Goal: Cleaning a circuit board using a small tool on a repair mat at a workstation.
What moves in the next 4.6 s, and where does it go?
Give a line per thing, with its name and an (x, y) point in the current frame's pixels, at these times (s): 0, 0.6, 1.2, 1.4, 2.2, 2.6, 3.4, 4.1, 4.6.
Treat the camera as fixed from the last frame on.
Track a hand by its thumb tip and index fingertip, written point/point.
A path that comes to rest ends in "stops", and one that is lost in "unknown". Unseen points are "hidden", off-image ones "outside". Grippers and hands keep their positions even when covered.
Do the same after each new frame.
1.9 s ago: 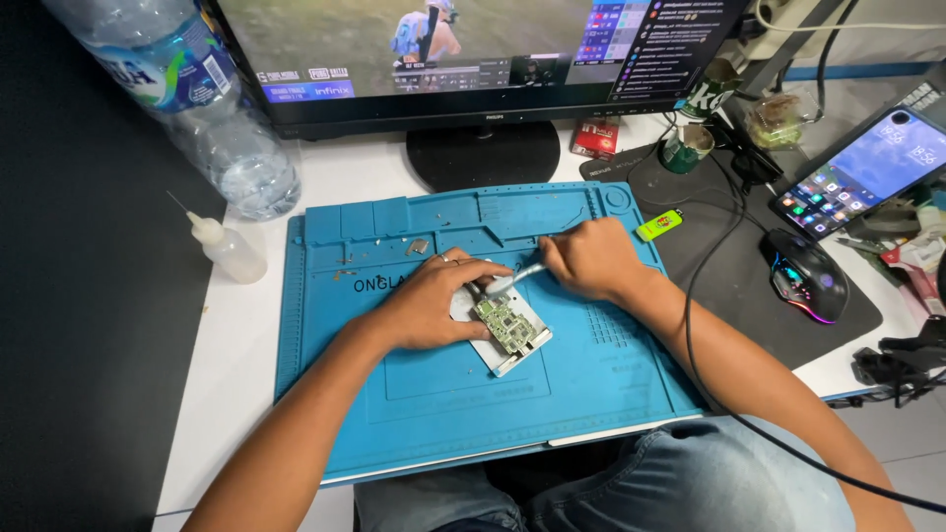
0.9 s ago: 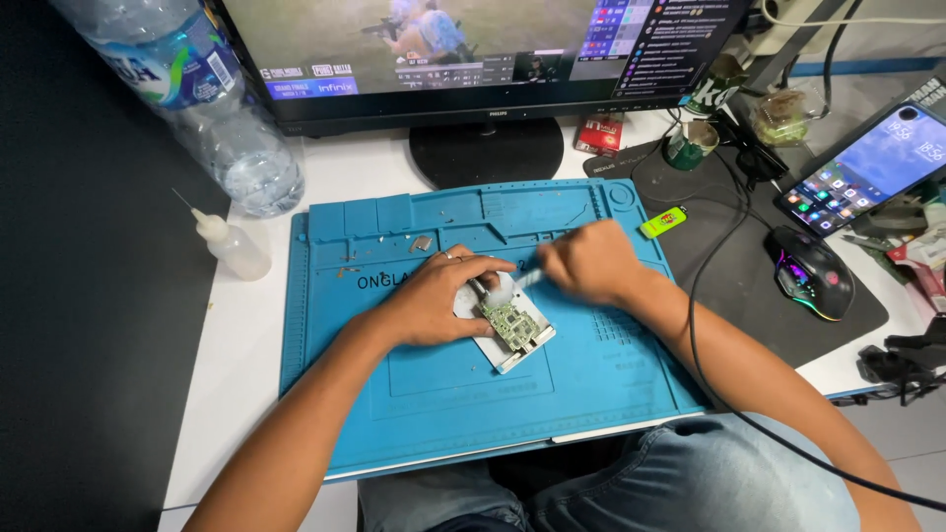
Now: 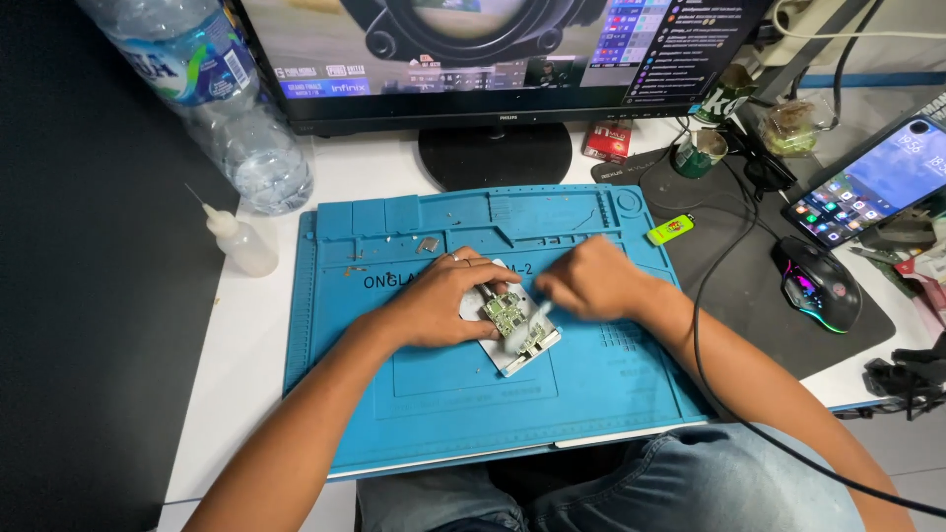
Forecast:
light blue toothbrush: (537, 316) (532, 325) (530, 315) (531, 276) (525, 307) (526, 317) (531, 274) (529, 295) (533, 283)
right hand: (537, 274)/(573, 295) (529, 290)/(567, 306) (532, 280)/(569, 297) (549, 246)/(587, 268) (530, 276)/(566, 296) (532, 275)/(568, 294) (551, 245)/(592, 271) (538, 260)/(580, 287) (547, 254)/(590, 277)

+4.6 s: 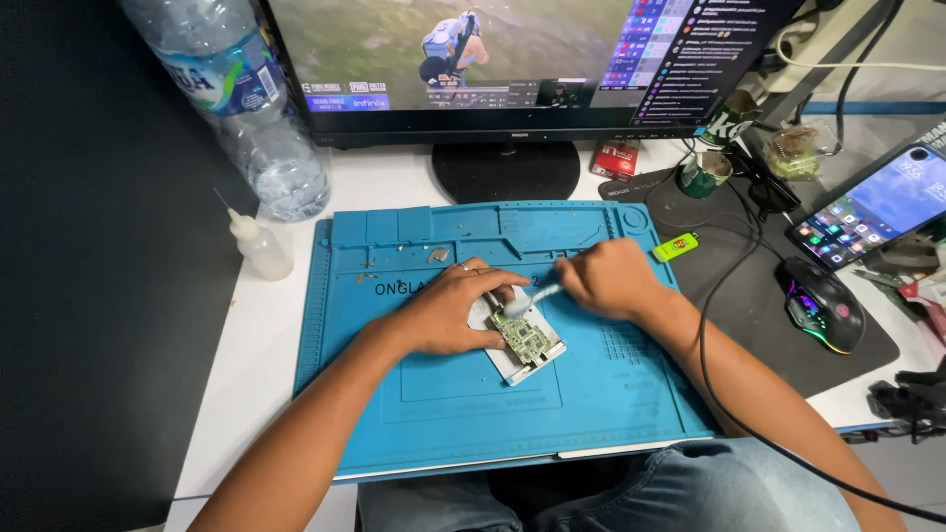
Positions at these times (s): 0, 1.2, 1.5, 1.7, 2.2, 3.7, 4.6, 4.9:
light blue toothbrush: (541, 294) (543, 299) (536, 311) (543, 299) (541, 294) (546, 305) (536, 329) (538, 316)
right hand: (556, 267)/(597, 290) (555, 264)/(589, 293) (549, 277)/(586, 300) (557, 265)/(595, 290) (560, 258)/(595, 289) (553, 276)/(587, 292) (538, 293)/(578, 315) (543, 287)/(576, 304)

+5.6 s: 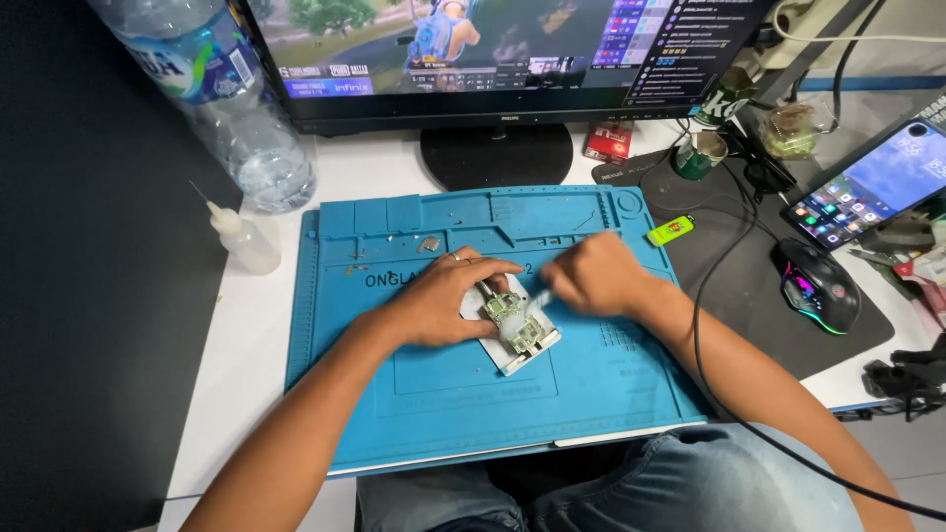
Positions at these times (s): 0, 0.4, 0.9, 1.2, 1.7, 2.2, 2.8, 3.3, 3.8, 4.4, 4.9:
light blue toothbrush: (535, 303) (539, 324) (541, 287) (534, 312) (539, 280) (536, 283) (536, 295) (539, 286) (531, 322) (536, 283) (529, 320)
right hand: (540, 270)/(577, 291) (536, 288)/(575, 296) (550, 258)/(589, 278) (536, 274)/(572, 295) (552, 248)/(587, 271) (551, 248)/(589, 273) (543, 261)/(577, 286) (548, 253)/(584, 277) (531, 285)/(569, 303) (552, 248)/(588, 274) (532, 284)/(569, 299)

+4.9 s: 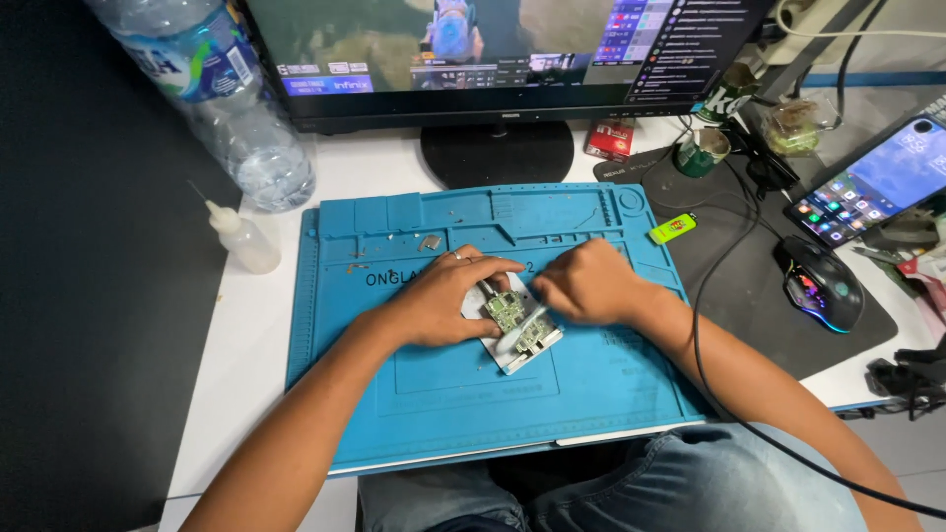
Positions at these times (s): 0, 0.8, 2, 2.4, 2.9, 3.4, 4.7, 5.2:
light blue toothbrush: (529, 319) (535, 309) (538, 280) (539, 277) (531, 308) (535, 294) (537, 284) (529, 309)
right hand: (533, 283)/(569, 298) (539, 275)/(576, 294) (550, 252)/(591, 272) (554, 251)/(591, 266) (534, 271)/(573, 296) (542, 260)/(576, 284) (548, 252)/(584, 277) (535, 275)/(574, 293)

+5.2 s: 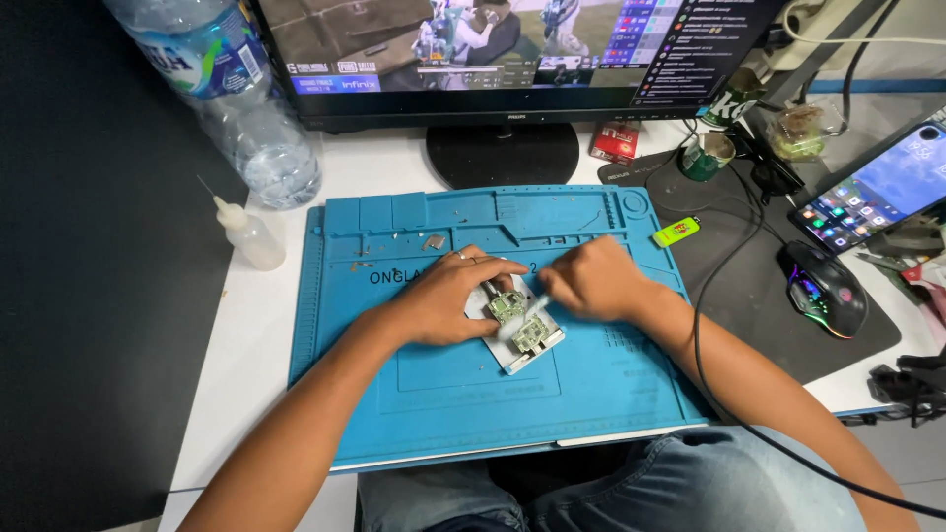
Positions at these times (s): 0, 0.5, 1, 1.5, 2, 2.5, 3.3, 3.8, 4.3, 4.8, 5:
light blue toothbrush: (532, 309) (540, 277) (529, 320) (541, 278) (534, 296) (538, 315) (537, 298) (543, 282) (536, 305) stops
right hand: (538, 276)/(577, 294) (558, 244)/(592, 271) (535, 282)/(570, 303) (553, 249)/(589, 276) (546, 266)/(580, 280) (542, 282)/(573, 296) (541, 265)/(577, 289) (561, 245)/(597, 270) (543, 270)/(577, 293) (543, 267)/(582, 285) (545, 261)/(583, 287)

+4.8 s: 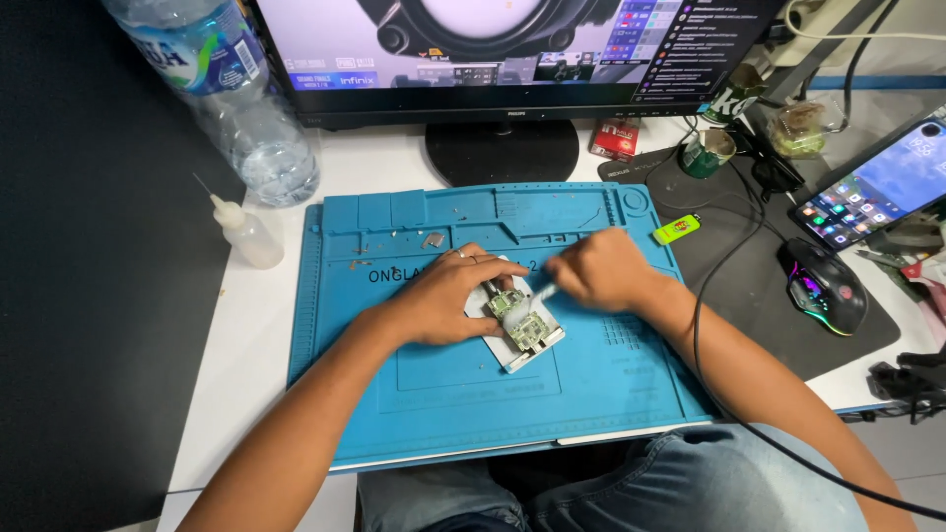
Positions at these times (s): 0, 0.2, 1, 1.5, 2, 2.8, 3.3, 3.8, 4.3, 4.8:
light blue toothbrush: (538, 297) (538, 296) (539, 292) (545, 275) (535, 300) (541, 318) (545, 316) (545, 314) (549, 286) (543, 302)
right hand: (544, 266)/(583, 283) (546, 259)/(584, 286) (550, 262)/(589, 284) (560, 243)/(600, 268) (544, 268)/(578, 286) (542, 280)/(579, 296) (548, 276)/(581, 296) (549, 273)/(582, 293) (561, 252)/(590, 272) (547, 268)/(581, 286)

